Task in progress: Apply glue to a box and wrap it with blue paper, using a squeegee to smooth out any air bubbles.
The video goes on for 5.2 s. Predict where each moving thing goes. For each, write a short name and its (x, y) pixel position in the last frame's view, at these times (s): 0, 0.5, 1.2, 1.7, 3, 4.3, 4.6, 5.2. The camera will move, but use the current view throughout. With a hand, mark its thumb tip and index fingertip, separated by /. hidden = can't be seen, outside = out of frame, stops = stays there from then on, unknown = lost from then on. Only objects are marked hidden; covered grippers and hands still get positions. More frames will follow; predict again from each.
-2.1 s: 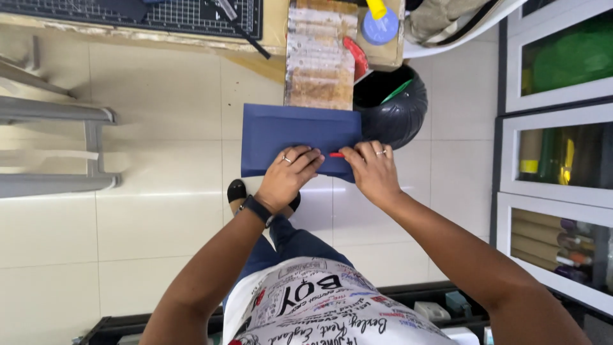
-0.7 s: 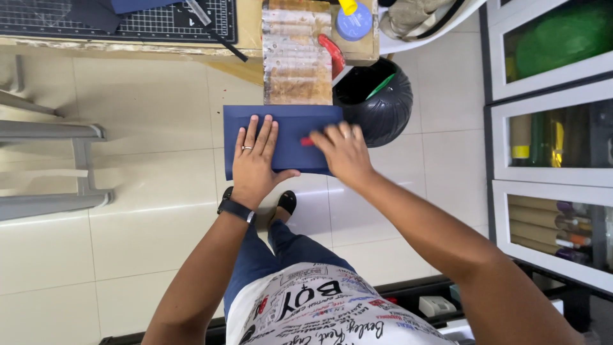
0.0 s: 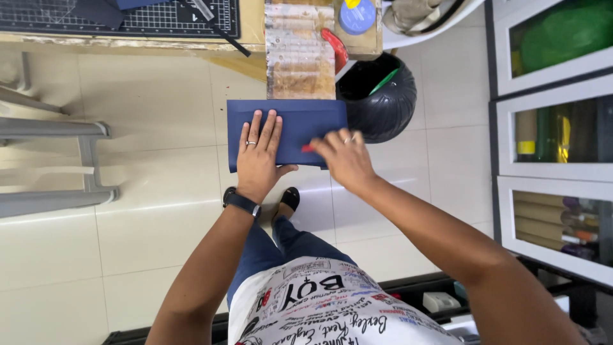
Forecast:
box covered in blue paper: (287, 134) (294, 136) (300, 131) (301, 135) (313, 130) (317, 131) (312, 134) (316, 129)
red squeegee: (311, 149) (347, 149) (351, 152) (315, 159) (275, 157) (302, 147) (361, 151) (270, 152)
left hand: (294, 171)/(281, 120) (290, 174)/(297, 127) (286, 166)/(298, 130) (286, 167)/(297, 129) (281, 167)/(250, 121) (279, 166)/(262, 133) stops
right hand: (321, 152)/(315, 144) (341, 155)/(351, 138) (339, 160)/(355, 147) (316, 168)/(329, 148) (286, 167)/(295, 146) (306, 159)/(319, 141) (351, 160)/(366, 145) (277, 165)/(284, 142)

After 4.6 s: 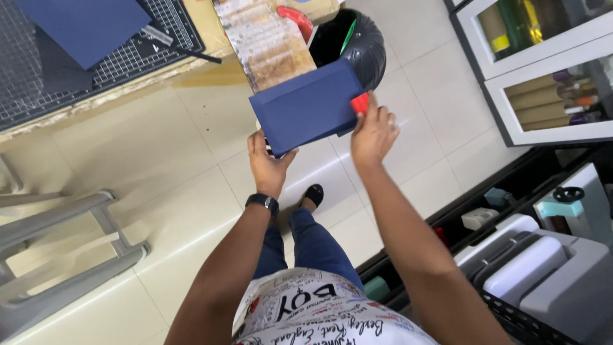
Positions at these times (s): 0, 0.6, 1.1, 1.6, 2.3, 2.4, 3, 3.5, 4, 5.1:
red squeegee: (361, 104) (281, 140) (303, 118) (287, 142) (260, 113) (254, 102) (269, 112) (275, 125) (267, 109) (291, 145)
left hand: (294, 151)/(266, 128) (292, 153)/(266, 127) (267, 143)/(267, 131) (270, 134)/(268, 132) stops
right hand: (355, 117)/(364, 96) (291, 149)/(289, 125) (304, 133)/(301, 108) (294, 140)/(280, 130) (272, 116)/(260, 110) (264, 105)/(254, 97) (276, 117)/(262, 101) (281, 128)/(267, 117) (276, 119)/(263, 107) (299, 143)/(282, 143)

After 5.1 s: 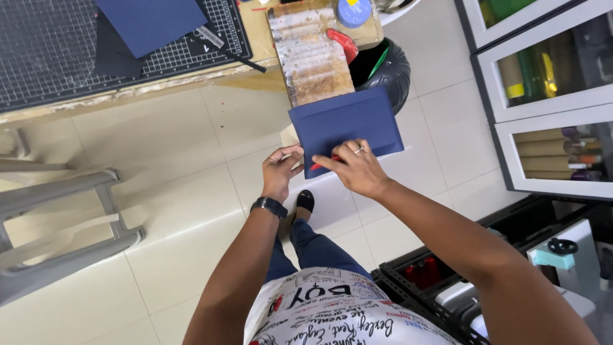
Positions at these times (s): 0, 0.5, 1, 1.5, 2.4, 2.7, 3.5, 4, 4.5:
red squeegee: (324, 163) (307, 129) (309, 143) (320, 153) (318, 161) (319, 156) (305, 105) (356, 99) (299, 122)
left hand: (305, 148)/(301, 144) (303, 149)/(301, 144) (303, 148)/(301, 144) (304, 147)/(301, 142) (305, 148)/(301, 142) (304, 147)/(300, 142) (285, 138)/(300, 143) (309, 147)/(299, 144) (290, 139)/(298, 144)
right hand: (332, 162)/(316, 160) (315, 131)/(305, 123) (318, 141)/(309, 134) (328, 148)/(317, 144) (327, 158)/(316, 154) (327, 157)/(318, 153) (312, 116)/(307, 109) (352, 112)/(361, 95) (309, 131)/(309, 111)

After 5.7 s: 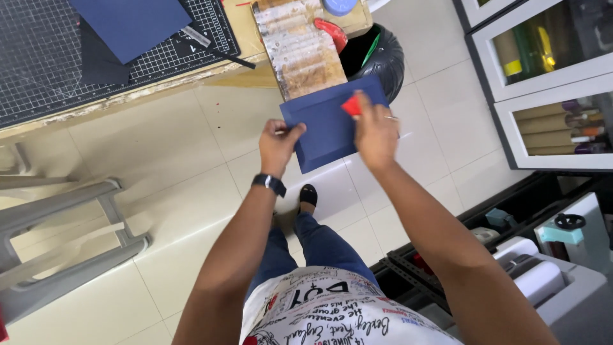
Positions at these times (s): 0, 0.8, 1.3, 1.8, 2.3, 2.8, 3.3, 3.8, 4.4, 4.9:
red squeegee: (353, 106) (308, 144) (380, 121) (401, 116) (370, 123) (358, 124) (298, 126) (314, 137) (358, 127) (360, 123)
left hand: (302, 126)/(288, 127) (284, 126)/(289, 125) stops
right hand: (357, 116)/(360, 93) (323, 150)/(321, 130) (375, 133)/(385, 113) (392, 128)/(405, 108) (364, 136)/(373, 117) (356, 135)/(363, 122) (314, 135)/(312, 115) (325, 143)/(326, 125) (352, 142)/(361, 121) (354, 136)/(363, 115)

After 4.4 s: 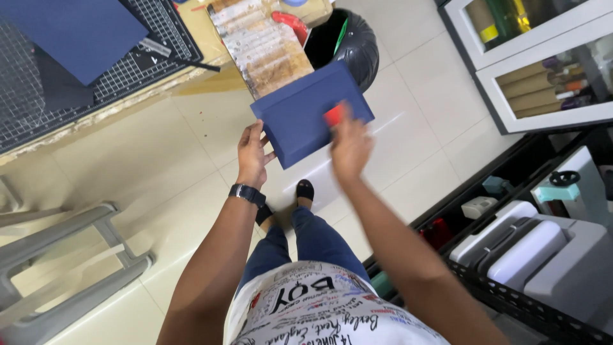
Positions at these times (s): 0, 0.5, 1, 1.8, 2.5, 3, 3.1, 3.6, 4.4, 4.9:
red squeegee: (334, 117) (334, 113) (290, 151) (275, 101) (271, 104) (327, 81) (276, 119) (277, 131) (284, 138) (357, 119)
left hand: (261, 121)/(267, 125) (262, 123)/(268, 125) (255, 123)/(266, 123) (286, 136)/(269, 128) (286, 137)/(270, 130) (280, 135)/(269, 128) (269, 134)/(268, 131) (263, 133)/(269, 132) (259, 133)/(266, 130) (275, 145)/(257, 119)
right hand: (331, 133)/(336, 111) (331, 127)/(335, 104) (297, 148)/(286, 138) (281, 103)/(274, 96) (278, 107)/(269, 101) (322, 99)/(326, 78) (286, 119)/(285, 98) (291, 136)/(292, 117) (296, 142)/(299, 123) (349, 116)/(357, 108)

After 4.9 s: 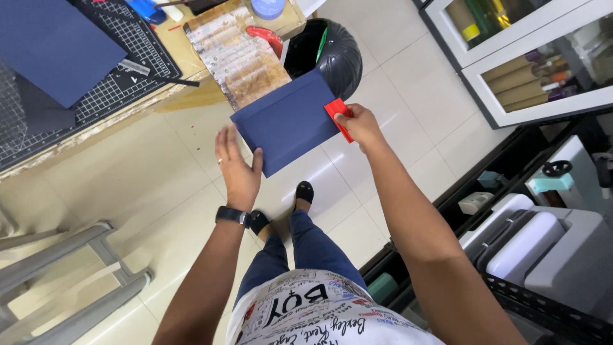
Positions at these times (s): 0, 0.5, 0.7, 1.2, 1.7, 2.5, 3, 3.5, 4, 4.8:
box covered in blue paper: (291, 122) (269, 135) (269, 134) (272, 140) (268, 139) (273, 132) (273, 139) (272, 136) (276, 141) (274, 140)
red squeegee: (340, 119) (321, 142) (325, 144) (338, 116) (318, 117) (321, 124) (313, 113) (301, 96) (296, 93) (283, 101)
left hand: (258, 150)/(238, 125) (290, 159)/(280, 128) (300, 140)/(303, 114) (314, 111)/(314, 109) (312, 99)/(310, 103) (299, 108)/(293, 82) (307, 152)/(294, 121) (305, 151)/(295, 121) (307, 157)/(299, 127) (306, 155)/(299, 126)
right hand: (332, 116)/(340, 108) (316, 141)/(321, 124) (322, 146)/(321, 124) (338, 126)/(334, 111) (323, 117)/(320, 114) (326, 118)/(321, 116) (316, 107)/(313, 104) (307, 96)/(302, 93) (301, 92)/(297, 88) (290, 104)/(287, 98)

